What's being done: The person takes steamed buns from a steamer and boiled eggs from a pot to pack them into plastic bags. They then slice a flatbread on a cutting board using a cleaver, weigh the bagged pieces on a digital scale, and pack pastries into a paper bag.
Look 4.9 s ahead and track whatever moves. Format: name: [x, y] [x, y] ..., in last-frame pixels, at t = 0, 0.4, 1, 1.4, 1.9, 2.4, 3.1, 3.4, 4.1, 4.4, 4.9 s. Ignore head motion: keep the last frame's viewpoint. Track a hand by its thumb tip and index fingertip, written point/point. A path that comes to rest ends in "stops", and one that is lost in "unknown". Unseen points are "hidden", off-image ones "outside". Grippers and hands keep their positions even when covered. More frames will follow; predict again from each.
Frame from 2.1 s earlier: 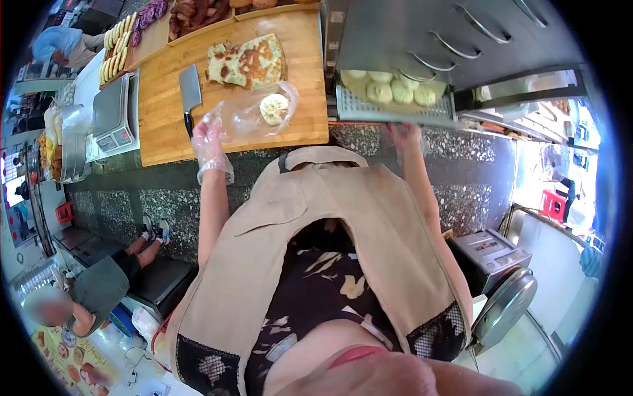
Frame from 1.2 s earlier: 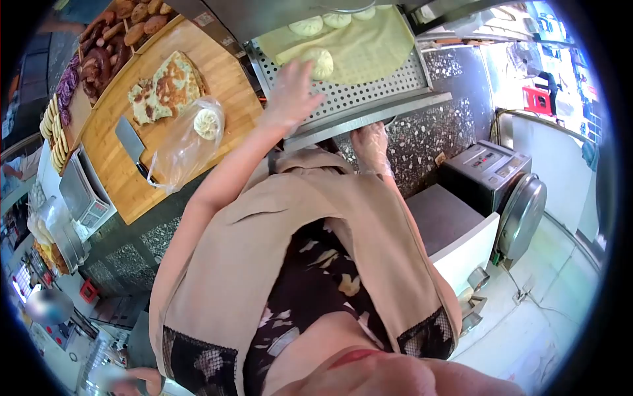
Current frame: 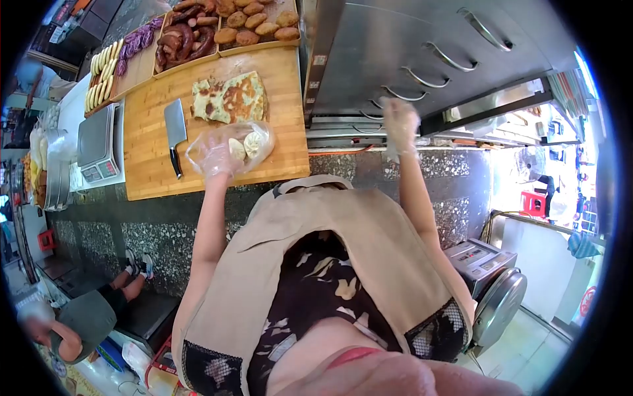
large pleated steamed bun: hidden hidden hidden hidden hidden hidden [379, 152] [383, 154] [253, 140] [242, 141] [241, 134]
steel steamer drawer: [404, 95] [404, 95] [404, 95] [404, 95] [404, 95] [404, 95] [395, 149] [397, 151] hidden hidden hidden
left hand: [238, 162]/[222, 135] [247, 146]/[240, 132] [244, 160]/[238, 148] [251, 165]/[245, 154] [257, 169]/[249, 157] [260, 171]/[253, 158] [319, 140]/[323, 129] [377, 168]/[388, 130] [268, 152]/[222, 123] [227, 159]/[211, 147] [221, 151]/[225, 137]
right hand: [384, 103]/[389, 104] [451, 63]/[466, 64] [438, 59]/[453, 56] [441, 62]/[456, 57] [438, 58]/[454, 54] [389, 99]/[416, 85] [391, 193]/[399, 189] [393, 196]/[400, 195] [289, 121]/[277, 117] [249, 120]/[233, 122] [248, 116]/[232, 120]

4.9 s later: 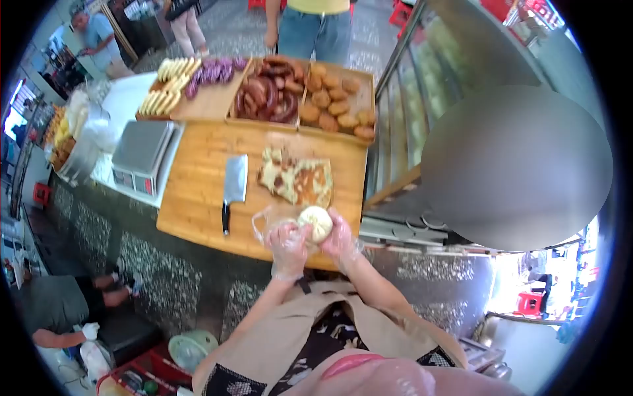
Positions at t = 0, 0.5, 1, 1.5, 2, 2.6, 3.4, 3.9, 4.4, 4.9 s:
white steamed bun: [288, 229] [288, 229] [288, 229] [288, 229] [288, 229] [288, 229] [288, 229] [288, 229] [293, 231] [273, 229]
large pleated steamed bun: [315, 224] [321, 222] [344, 234] [310, 244] [355, 263] [356, 260] [359, 259] [357, 258] [332, 252] [325, 246]
clear plastic bun bag: [277, 224] [277, 224] [277, 224] [277, 224] [298, 236] [298, 239] [297, 228] [298, 237] [293, 235] [287, 236]
left hand: [302, 238]/[311, 227] [312, 239]/[320, 226] [275, 257]/[241, 250] [272, 258]/[255, 251] [309, 249]/[309, 245] [316, 259]/[323, 246] [317, 228]/[322, 221] [316, 248]/[323, 237] [293, 241]/[287, 224] [298, 246]/[305, 239]
right hand: [329, 211]/[312, 209] [339, 208]/[321, 206] [358, 221]/[339, 221] [311, 234]/[309, 230] [366, 255]/[348, 247] [370, 253]/[352, 246] [374, 253]/[357, 245] [371, 251]/[353, 245] [343, 244]/[329, 240] [338, 242]/[320, 233]

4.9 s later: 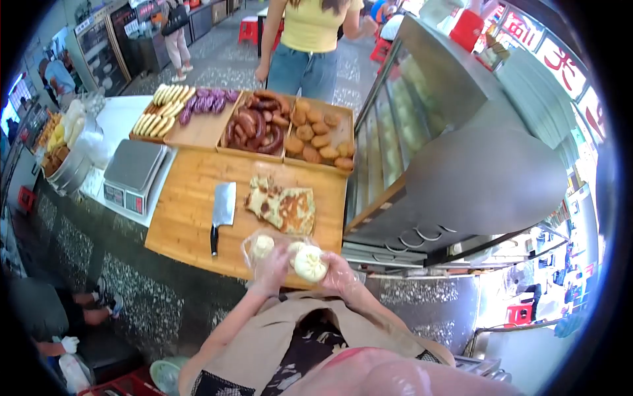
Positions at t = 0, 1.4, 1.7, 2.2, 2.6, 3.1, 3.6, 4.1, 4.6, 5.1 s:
large pleated steamed bun: [311, 262] [279, 263] hidden hidden hidden hidden hidden hidden hidden hidden
clear plastic bun bag: [275, 253] [284, 261] [273, 261] [291, 260] [289, 259] [289, 257] [288, 257] [290, 256] [201, 212] [175, 187]
left hand: [286, 261]/[292, 255] [259, 252]/[267, 248] [292, 270]/[299, 266] [274, 258]/[276, 249] [302, 270]/[303, 265] [295, 269]/[291, 267] [294, 270]/[290, 269] [277, 256]/[280, 256] [135, 265]/[135, 255] [63, 214]/[63, 207]
right hand: [323, 256]/[305, 250] [306, 242]/[299, 240] [285, 262]/[278, 251] [305, 256]/[300, 250] [295, 263]/[289, 258] [299, 264]/[293, 264] [298, 267]/[294, 268] [284, 263]/[286, 253] [194, 203]/[196, 202] [95, 145]/[95, 136]

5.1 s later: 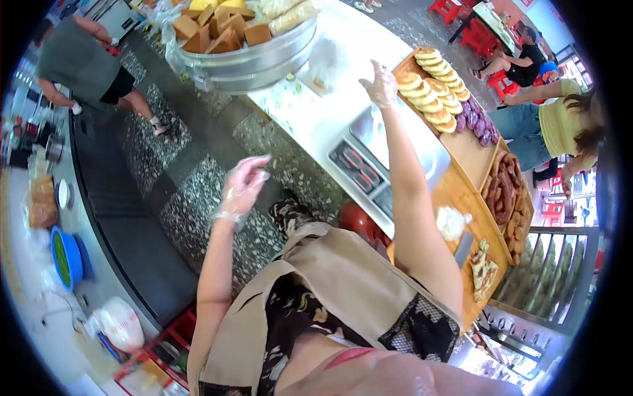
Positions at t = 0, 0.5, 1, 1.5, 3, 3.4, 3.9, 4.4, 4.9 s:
large clear plastic bag: [331, 64] [299, 13] outside outside [124, 10] [131, 14] [135, 19] [141, 21] [163, 7]
left hand: [263, 175]/[267, 161] [158, 150]/[161, 146] [142, 22]/[145, 12] outside [118, 7]/[119, 6] [129, 6]/[131, 6] [130, 7]/[133, 6] stops
right hand: [365, 76]/[371, 63] outside outside outside [125, 4]/[127, 2] [128, 11]/[130, 9] [134, 12]/[139, 7] [135, 14]/[141, 5] outside

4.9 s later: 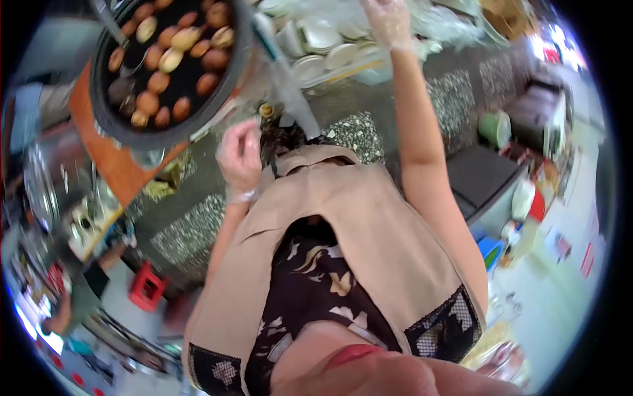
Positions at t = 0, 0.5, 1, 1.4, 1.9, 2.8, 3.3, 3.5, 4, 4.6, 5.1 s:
large clear plastic bag: [309, 39] outside stops
small clear plastic bag: hidden [399, 58] [410, 57] [411, 61] [448, 83] [440, 109] [289, 152] [230, 159] [209, 203] [167, 170] [140, 153]
perforated metal ladle: [132, 57] [132, 57] [132, 57] [132, 57] [132, 57] [132, 57] [132, 57] [132, 57] [144, 46] [190, 78] [136, 92]
left hand: [249, 134]/[252, 124] [343, 99]/[346, 93] [407, 67]/[403, 59] [411, 68]/[406, 66] [439, 55]/[439, 58] [423, 113]/[415, 118] [286, 166]/[269, 132] [208, 161]/[206, 149] [189, 205]/[192, 187] [145, 176]/[154, 162] [124, 171]/[122, 160]
right hand: [365, 0]/outside [408, 66]/[418, 58] [424, 52]/[417, 53] [427, 67]/[418, 66] [456, 86]/[448, 86] [453, 105]/[454, 107] [291, 117]/[283, 110] [237, 121]/[235, 114] [111, 17]/[97, 16] [185, 79]/[186, 75] [156, 109]/[181, 105]

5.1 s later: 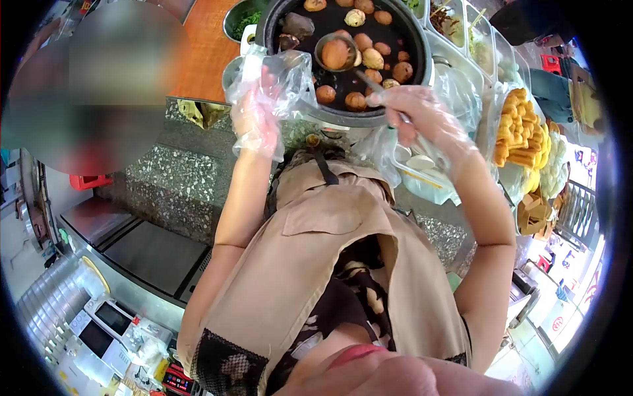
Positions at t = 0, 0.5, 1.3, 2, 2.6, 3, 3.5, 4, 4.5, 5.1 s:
small clear plastic bag: [277, 84] [331, 72] [456, 154] [489, 241] [511, 222] [543, 211] [560, 201] [554, 203] [542, 209] [512, 223]
perforated metal ladle: [336, 53] [346, 47] [357, 22] stops
brown tea egg: [335, 53] [335, 58] [444, 139] hidden hidden hidden hidden hidden hidden [511, 225]
left hand: [253, 79]/[254, 69] [299, 50]/[335, 44] [445, 113]/[452, 118] [484, 254]/[487, 248] [509, 219]/[516, 209] [543, 217]/[542, 209] [564, 201]/[562, 201] [493, 73]/[492, 64] unknown
right hand: [381, 100]/[394, 119] [400, 135]/[398, 135] [497, 200]/[491, 192] [485, 241]/[494, 232] [518, 224]/[521, 213] [546, 213]/[548, 200] [554, 199]/[556, 192] [558, 208]/[552, 205] unknown

